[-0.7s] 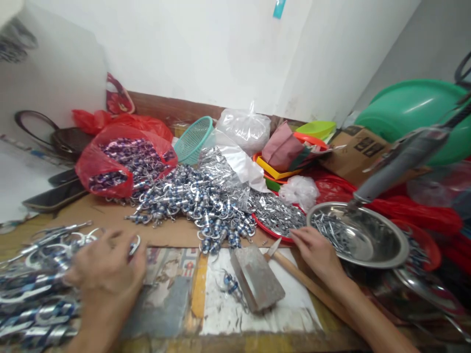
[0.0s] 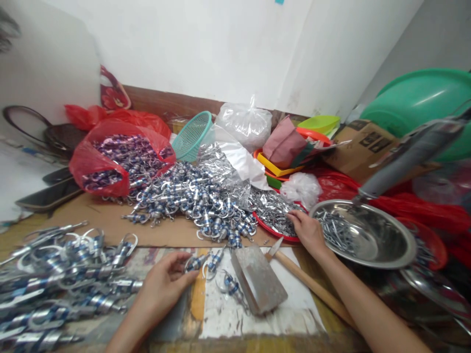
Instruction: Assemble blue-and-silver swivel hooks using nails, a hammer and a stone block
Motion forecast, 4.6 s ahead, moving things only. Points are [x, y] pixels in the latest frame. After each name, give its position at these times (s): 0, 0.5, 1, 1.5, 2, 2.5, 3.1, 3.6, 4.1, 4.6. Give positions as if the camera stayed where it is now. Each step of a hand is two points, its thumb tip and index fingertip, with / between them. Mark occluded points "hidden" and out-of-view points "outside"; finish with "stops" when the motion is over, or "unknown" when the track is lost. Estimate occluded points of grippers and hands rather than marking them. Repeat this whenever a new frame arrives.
blue-and-silver swivel hook: [193, 264] [193, 263] [246, 279] [250, 288] [250, 292] [249, 304] [252, 299] stops
left hand: [197, 267]/[194, 258] [187, 269]/[189, 268] [247, 284]/[246, 258] [249, 290]/[254, 289] [243, 291]/[244, 297] [245, 286]/[244, 286] [253, 282]/[238, 248] [249, 281]/[236, 245] stops
right hand: [289, 215]/[284, 213] [280, 237]/[275, 238] [258, 279]/[252, 276] [259, 285]/[256, 284] [267, 315]/[252, 308] [254, 311]/[247, 304] [289, 227]/[280, 228] [272, 238]/[268, 243] [264, 284]/[254, 292] [248, 276]/[239, 272]

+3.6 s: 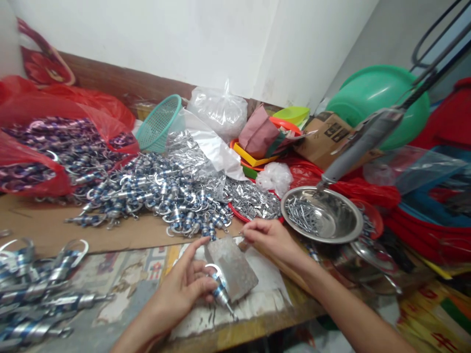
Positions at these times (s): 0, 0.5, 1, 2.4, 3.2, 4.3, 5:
wooden-handled hammer: [291, 275] [291, 275] [291, 275] [279, 268] [281, 281] stops
left hand: [219, 276]/[209, 240] [219, 277]/[210, 241] [219, 275]/[211, 240] [216, 276]/[218, 278] [212, 284]/[218, 283] [213, 296]/[216, 305] [222, 278]/[214, 248]
right hand: [245, 229]/[241, 234] [235, 277]/[225, 285] [219, 271]/[209, 268] [260, 243]/[253, 240] [257, 209]/[251, 210] [240, 329]/[218, 317] [262, 208]/[259, 205]

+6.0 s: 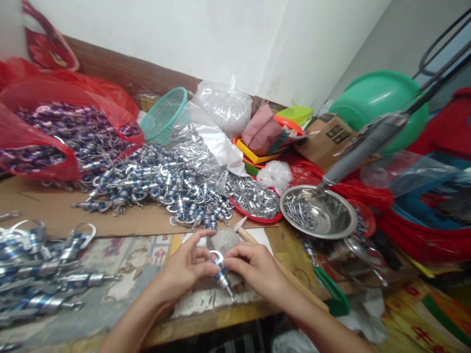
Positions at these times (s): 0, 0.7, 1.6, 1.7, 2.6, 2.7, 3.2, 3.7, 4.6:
wooden-handled hammer: [283, 269] [278, 261] [272, 252] [266, 247] stops
blue-and-silver swivel hook: [222, 276] [222, 277] [225, 270] [227, 271] [228, 267] [230, 267] [191, 320] [200, 339] [194, 304]
blue-and-silver swivel hook: [190, 243] [190, 243] [190, 243] [190, 243] [190, 243] [190, 243] [190, 243] [184, 257] [165, 251]
blue-and-silver swivel hook: hidden hidden hidden hidden hidden hidden [206, 263] [200, 256] [187, 243]
left hand: [221, 267]/[216, 234] [222, 268]/[216, 235] [220, 268]/[220, 266] [219, 267]/[222, 270] [222, 269]/[223, 256] [223, 266]/[220, 245] [183, 314]/[188, 320] [193, 333]/[194, 342] [188, 309]/[181, 285]
right hand: [225, 261]/[221, 269] [264, 254]/[261, 251] [253, 237]/[248, 228] [252, 214]/[246, 214] [234, 242]/[229, 242] [226, 250]/[219, 249] [209, 261]/[206, 261] [178, 247]/[178, 235] [198, 284]/[190, 287]

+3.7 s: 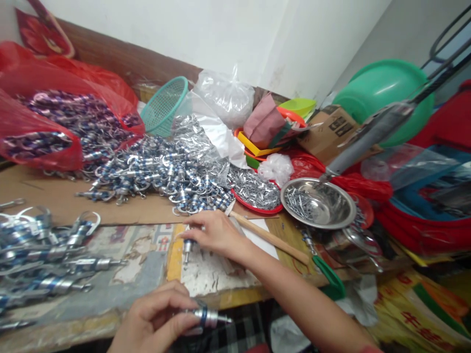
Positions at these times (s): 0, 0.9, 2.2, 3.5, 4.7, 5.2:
wooden-handled hammer: [266, 235] [266, 235] [266, 235] [266, 235] [289, 246] [283, 247]
blue-and-silver swivel hook: [206, 317] [199, 285] [228, 258] [228, 259] [227, 257] [205, 254]
blue-and-silver swivel hook: [188, 243] [169, 238] stops
blue-and-silver swivel hook: [203, 242] [191, 231] stops
left hand: [199, 311]/[200, 319] [193, 290]/[186, 269] [228, 269]/[219, 243] [225, 255]/[215, 232] [225, 256]/[214, 232] [200, 255]/[190, 230]
right hand: [182, 235]/[182, 224] [203, 267]/[196, 270] [235, 252]/[230, 249] [226, 252]/[221, 249] [292, 272]/[280, 246] [281, 257]/[274, 237]

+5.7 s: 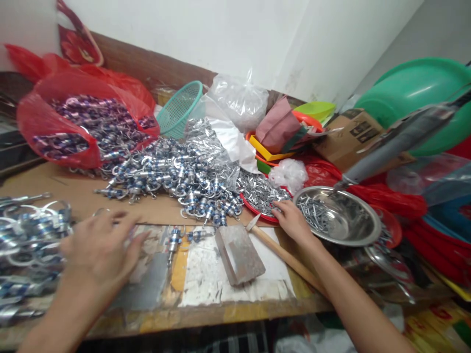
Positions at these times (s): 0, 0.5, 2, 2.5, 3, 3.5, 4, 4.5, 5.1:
blue-and-silver swivel hook: [174, 241] [182, 248] [235, 269] [241, 270] [234, 269] [234, 270] [230, 270] stops
left hand: [158, 232]/[162, 224] [180, 251]/[180, 250] [233, 273]/[244, 264] [232, 266]/[239, 274] [238, 272]/[230, 245] [233, 260]/[228, 231] [230, 256]/[229, 223] [232, 252]/[223, 226] [231, 250]/[220, 226]
right hand: [274, 211]/[270, 205] [271, 202]/[271, 203] [247, 269]/[240, 278] [257, 294]/[241, 284] [245, 273]/[238, 270] [275, 210]/[267, 210] [256, 236]/[248, 234] [249, 276]/[238, 277] [249, 283]/[239, 284]

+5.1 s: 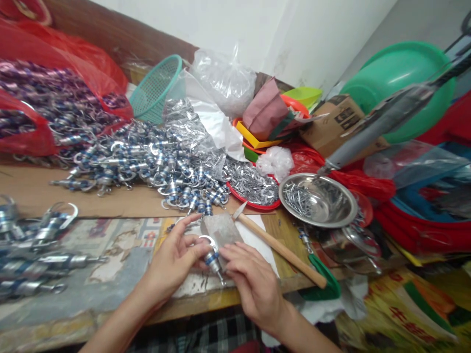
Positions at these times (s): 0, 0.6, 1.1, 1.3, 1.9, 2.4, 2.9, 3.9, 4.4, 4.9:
wooden-handled hammer: [276, 245] [276, 245] [276, 245] [276, 245] [272, 247] [284, 266] [272, 240] stops
blue-and-silver swivel hook: [213, 261] [213, 262] [214, 262] [214, 262] [215, 261] [214, 261] [216, 260] [223, 257] [220, 257] [221, 261]
left hand: [214, 240]/[203, 216] [213, 249]/[201, 217] [217, 247]/[203, 216] [217, 248]/[203, 216] [217, 249]/[202, 216] [217, 249]/[202, 216] [216, 246]/[212, 233] [219, 257]/[223, 244] [219, 261]/[224, 238] [217, 259]/[219, 257]
right hand: [233, 272]/[222, 274] [231, 268]/[220, 266] [229, 245]/[226, 253] [218, 247]/[218, 256] [255, 232]/[253, 223] [278, 271]/[263, 246] [259, 237]/[252, 219] [252, 202]/[250, 189] [231, 255]/[224, 229] [233, 274]/[227, 263]

